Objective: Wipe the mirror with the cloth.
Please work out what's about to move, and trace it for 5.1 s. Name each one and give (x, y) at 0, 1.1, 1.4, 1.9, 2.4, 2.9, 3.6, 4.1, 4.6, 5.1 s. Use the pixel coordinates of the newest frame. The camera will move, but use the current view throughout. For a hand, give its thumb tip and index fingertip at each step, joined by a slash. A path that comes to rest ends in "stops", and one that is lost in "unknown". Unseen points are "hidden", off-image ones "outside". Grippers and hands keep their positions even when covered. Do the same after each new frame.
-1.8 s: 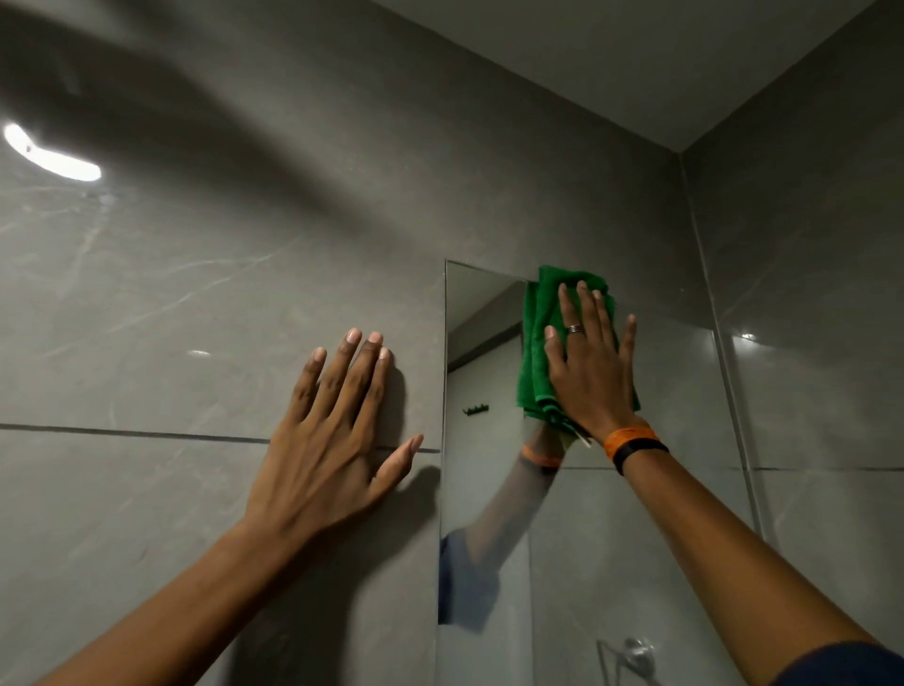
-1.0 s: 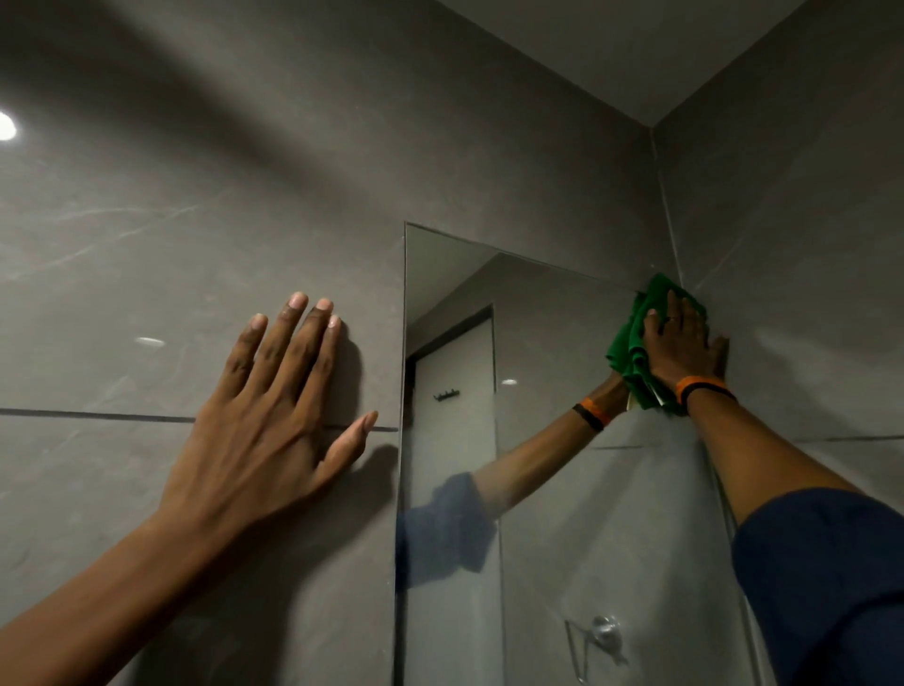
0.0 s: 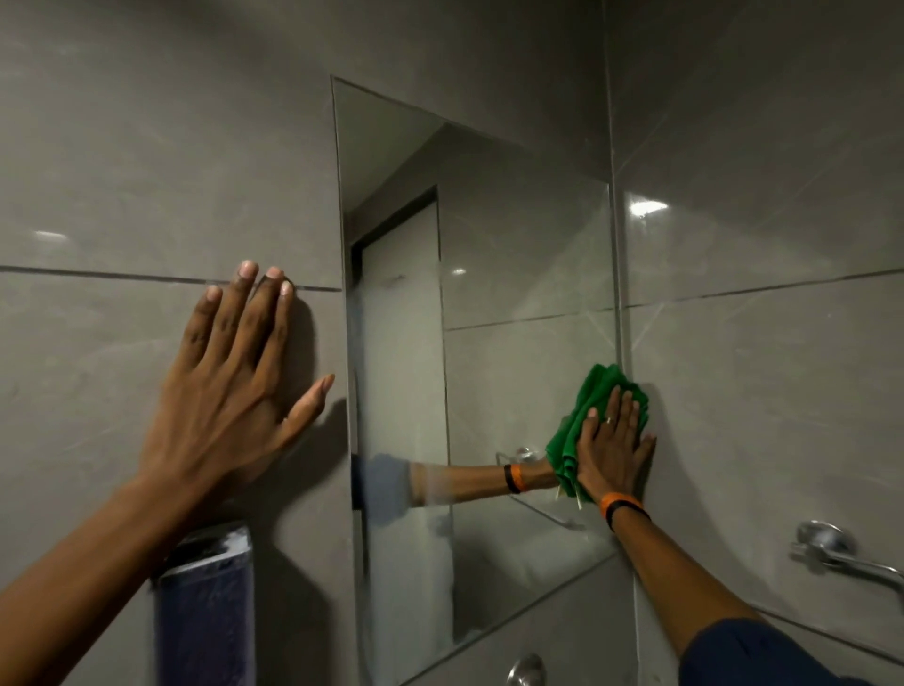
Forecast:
green cloth: (596, 429) (590, 550) (554, 564) (456, 622) (424, 592) (402, 261) (396, 190) (369, 106) (226, 191) outside
left hand: (325, 374)/(279, 279) (321, 371)/(273, 282) (320, 370)/(268, 281) (326, 369)/(270, 279) (321, 368)/(268, 281) (316, 363)/(267, 282) (315, 368)/(269, 288) (281, 312)/(224, 223) (79, 298)/outside outside
right hand: (595, 422)/(623, 397) (594, 526)/(623, 511) (545, 560)/(574, 533) (438, 612)/(474, 568) (403, 555)/(454, 520) (374, 221)/(426, 199) (357, 152)/(414, 123) (326, 76)/(379, 40) (161, 184)/(183, 115) outside

